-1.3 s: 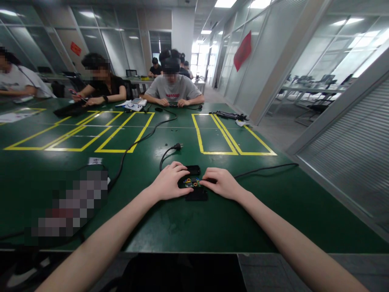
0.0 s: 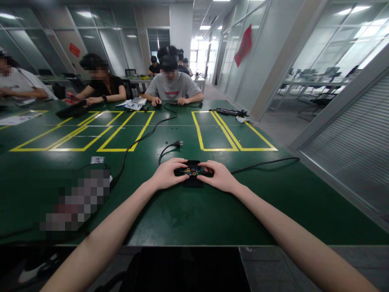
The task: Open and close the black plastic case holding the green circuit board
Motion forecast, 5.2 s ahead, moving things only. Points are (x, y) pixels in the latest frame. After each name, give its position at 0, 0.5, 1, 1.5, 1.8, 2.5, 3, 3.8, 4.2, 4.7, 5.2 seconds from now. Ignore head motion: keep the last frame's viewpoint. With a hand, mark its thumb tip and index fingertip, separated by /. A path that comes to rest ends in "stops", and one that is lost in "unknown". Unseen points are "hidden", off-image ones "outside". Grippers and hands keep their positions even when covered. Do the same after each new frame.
green circuit board with attached cords: (192, 172) (191, 171) (191, 169) (191, 181) (191, 175) stops
left hand: (188, 177)/(188, 169) (187, 175)/(188, 166) (176, 169)/(179, 171) (175, 179)/(176, 180) (176, 177)/(178, 177) (180, 176)/(184, 178) (181, 173)/(184, 174) (182, 164)/(182, 164) stops
right hand: (197, 177)/(196, 168) (199, 178)/(197, 164) (206, 172)/(206, 173) (204, 181)/(207, 183) (204, 174)/(202, 176) (205, 177)/(202, 177) (204, 174)/(201, 177) (201, 164)/(201, 164) stops

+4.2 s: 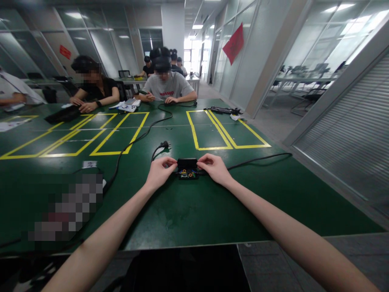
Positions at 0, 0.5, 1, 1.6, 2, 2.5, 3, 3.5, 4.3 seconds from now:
black plastic case lid: (187, 164) (187, 164) (187, 164) (187, 164) (188, 165) (188, 171) (187, 170) (191, 169) (188, 172)
left hand: (177, 164)/(178, 164) (177, 164)/(177, 164) (176, 164)/(177, 166) (177, 163)/(178, 165) (176, 165)/(177, 166) (179, 169)/(178, 172) (181, 168)/(183, 168) (185, 169)/(185, 169) (193, 180)/(184, 178)
right hand: (195, 163)/(198, 164) (194, 163)/(198, 164) (195, 163)/(199, 165) (195, 164)/(199, 164) (196, 164)/(199, 165) (196, 173)/(200, 174) (194, 175)/(192, 169) (189, 174)/(185, 169) (190, 175)/(193, 177)

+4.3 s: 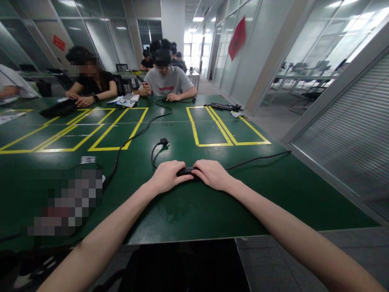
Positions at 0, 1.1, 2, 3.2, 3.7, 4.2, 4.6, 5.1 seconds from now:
green circuit board with attached cords: hidden hidden hidden hidden hidden (253, 143) (263, 143) (242, 147)
black plastic case lid: (188, 169) (192, 169) (198, 161) (252, 140) (255, 142) (258, 143) (255, 145) (235, 148)
black plastic case base: (188, 173) (192, 173) (198, 165) (252, 143) (253, 144) (253, 144) (251, 146) (232, 150)
left hand: (193, 177)/(184, 175) (189, 175)/(189, 168) (186, 167)/(194, 154) (189, 182)/(191, 181) (187, 186)/(188, 185) (186, 185)/(188, 184) (186, 184)/(189, 184) (183, 180)/(186, 177)
right hand: (190, 171)/(193, 173) (193, 175)/(192, 168) (196, 164)/(201, 162) (249, 144)/(254, 140) unknown

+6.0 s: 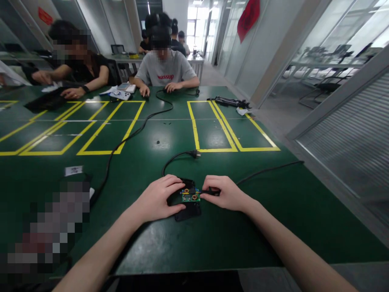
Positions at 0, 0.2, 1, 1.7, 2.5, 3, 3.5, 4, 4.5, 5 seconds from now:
green circuit board with attached cords: (190, 195) (187, 196) (185, 187) (184, 187) (185, 192) (184, 188) (184, 191) (183, 187) (184, 184) (183, 184)
black plastic case lid: (185, 183) (185, 184) (185, 176) stops
black plastic case base: (188, 213) (188, 213) (188, 213) (188, 213) (188, 213) (183, 197) (183, 199) (183, 194) (184, 189) (184, 189)
left hand: (183, 206)/(187, 189) (182, 205)/(187, 187) (182, 207)/(183, 183) (179, 193)/(182, 185) (170, 191)/(165, 195) (169, 191)/(166, 192) (169, 193)/(170, 193) (169, 186)/(168, 191) (170, 184)/(171, 187) (172, 174)/(173, 172)
right hand: (199, 197)/(203, 196) (197, 197)/(201, 198) (192, 187)/(195, 187) (191, 194)/(188, 180) (199, 189)/(199, 190) (197, 189)/(197, 189) (196, 192)/(199, 193) (194, 193)/(198, 191) (194, 185)/(195, 185) (193, 173)/(193, 173)

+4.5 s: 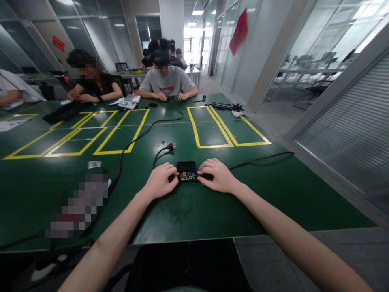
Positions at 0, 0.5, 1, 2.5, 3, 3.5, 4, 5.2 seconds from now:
black plastic case lid: (186, 165) (186, 166) (186, 167) (191, 174) (189, 175) (193, 176) (191, 173) (232, 134)
black plastic case base: (188, 179) (188, 180) (188, 180) (191, 180) (189, 180) (193, 182) (191, 178) (232, 137)
left hand: (175, 176)/(177, 179) (177, 168)/(178, 167) (176, 168)/(176, 168) (188, 177)/(182, 177) (192, 181)/(182, 179) (185, 182)/(191, 170) (189, 179)/(189, 173) (189, 177)/(193, 170)
right hand: (197, 176)/(198, 177) (195, 167)/(196, 167) (196, 166)/(196, 167) (191, 180)/(191, 176) (192, 180)/(192, 178) (196, 167)/(199, 177) (190, 180)/(190, 174) (228, 138)/(236, 138)

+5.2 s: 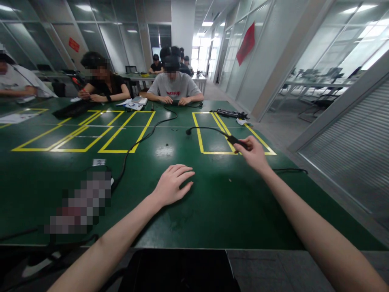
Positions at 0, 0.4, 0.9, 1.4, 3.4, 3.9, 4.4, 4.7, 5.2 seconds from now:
green circuit board with attached cords: hidden hidden hidden hidden hidden (272, 156) (254, 158) (207, 171) (197, 180)
black plastic case lid: (237, 142) (270, 148) (259, 155) (260, 152) hidden (271, 160) (255, 158) (206, 167) (194, 173)
black plastic case base: (236, 145) (270, 151) (259, 158) (260, 156) hidden (267, 165) (249, 162) (204, 179) (198, 197)
left hand: (191, 182)/(196, 175) (190, 182)/(194, 180) (189, 184)/(193, 182) (189, 185)/(194, 182) (190, 186)/(196, 179) (190, 186)/(195, 182) (191, 186)/(195, 184) (192, 184)/(194, 176) (192, 189)/(191, 179)
right hand: (233, 146)/(241, 146) (263, 152)/(272, 152) (251, 158)/(256, 156) (253, 157)/(258, 152) unknown

